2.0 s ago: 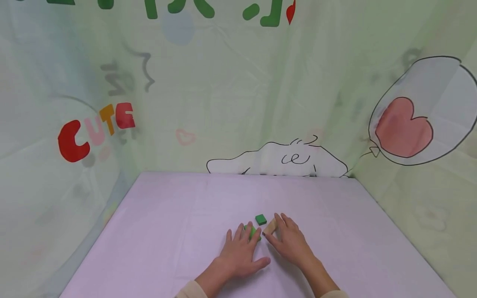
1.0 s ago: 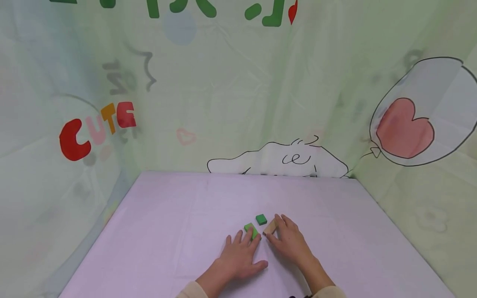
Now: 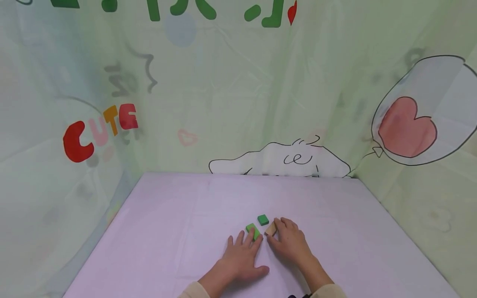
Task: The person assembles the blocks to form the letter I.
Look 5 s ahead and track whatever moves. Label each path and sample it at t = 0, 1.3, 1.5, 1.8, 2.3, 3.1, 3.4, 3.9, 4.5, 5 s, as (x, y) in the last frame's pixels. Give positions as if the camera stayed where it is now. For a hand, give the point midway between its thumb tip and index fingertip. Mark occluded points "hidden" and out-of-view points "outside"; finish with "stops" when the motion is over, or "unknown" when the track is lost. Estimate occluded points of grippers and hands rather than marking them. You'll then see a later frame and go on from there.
tan wooden rectangular block: (272, 228) (273, 229) (273, 229) (273, 230) (273, 233) (271, 235) (270, 237) (270, 238) stops
right hand: (284, 227) (284, 227) (285, 227) (285, 228) (284, 230) (281, 233) (281, 234) (281, 237) stops

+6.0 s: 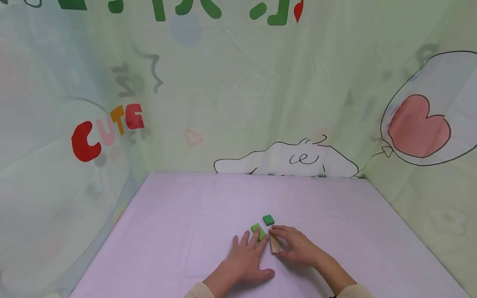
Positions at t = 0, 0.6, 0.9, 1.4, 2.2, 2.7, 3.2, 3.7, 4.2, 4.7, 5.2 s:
light green rectangular block: (259, 232) (259, 232) (259, 232) (259, 232) (259, 232) (259, 232) (261, 232) (261, 233) (263, 236) (265, 240) (269, 246)

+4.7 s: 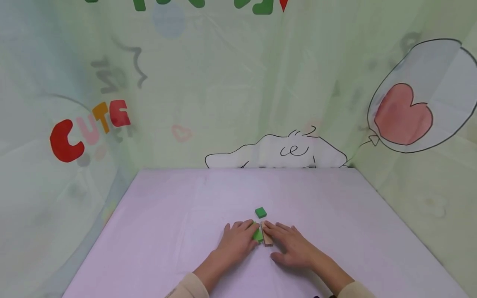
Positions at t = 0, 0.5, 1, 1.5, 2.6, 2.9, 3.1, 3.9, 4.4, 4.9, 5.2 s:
light green rectangular block: (257, 233) (262, 239) (264, 245) (269, 252) (272, 257) stops
left hand: (269, 233) (274, 238) (278, 245) (282, 251) (286, 258) (286, 258) (286, 258) (286, 259) (285, 259) (285, 258) (286, 255)

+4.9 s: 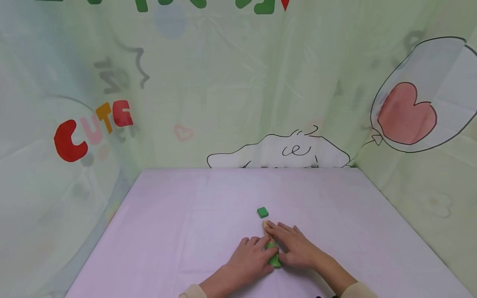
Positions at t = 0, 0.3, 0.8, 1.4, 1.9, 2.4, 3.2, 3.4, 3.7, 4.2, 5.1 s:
left hand: (287, 258) (287, 255) (287, 252) (285, 246) stops
right hand: (283, 239) (282, 238) (281, 235) (283, 237) (283, 236) (279, 228) (278, 216) (277, 213) (278, 211) (276, 210) (274, 209)

